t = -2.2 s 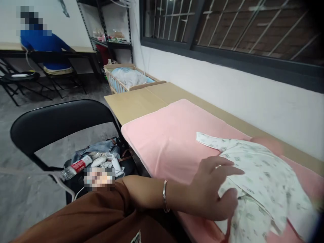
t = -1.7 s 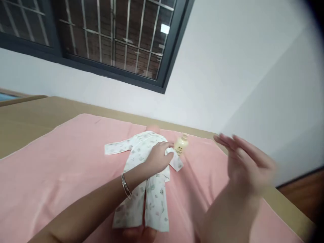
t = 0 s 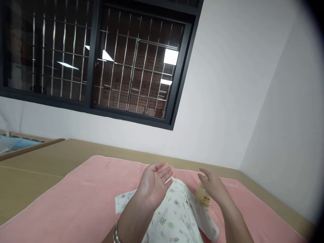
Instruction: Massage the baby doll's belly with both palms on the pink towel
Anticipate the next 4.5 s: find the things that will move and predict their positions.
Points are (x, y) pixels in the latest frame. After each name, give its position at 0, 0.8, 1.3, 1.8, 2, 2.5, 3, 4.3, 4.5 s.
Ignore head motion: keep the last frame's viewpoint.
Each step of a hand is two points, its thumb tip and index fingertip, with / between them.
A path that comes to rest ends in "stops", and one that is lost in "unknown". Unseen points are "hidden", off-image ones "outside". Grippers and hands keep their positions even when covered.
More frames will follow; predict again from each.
left hand: (162, 165)/(164, 163) (192, 191)/(197, 180) unknown

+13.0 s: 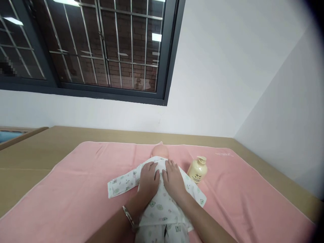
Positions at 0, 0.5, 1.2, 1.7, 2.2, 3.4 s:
right hand: (165, 171)/(166, 161) (163, 166)/(163, 157) (162, 172)/(162, 161) (162, 172)/(162, 162) (164, 172)/(162, 162) (162, 182)/(160, 169)

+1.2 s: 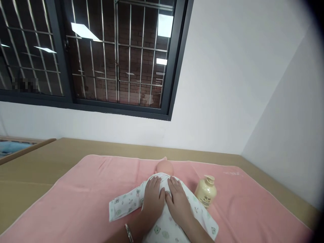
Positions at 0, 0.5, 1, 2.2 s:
left hand: (160, 189)/(161, 179) (161, 189)/(162, 182) (163, 195)/(165, 185) (163, 189)/(163, 179)
right hand: (168, 191)/(168, 178) (169, 192)/(168, 180) (170, 192)/(168, 180) (169, 204)/(166, 188)

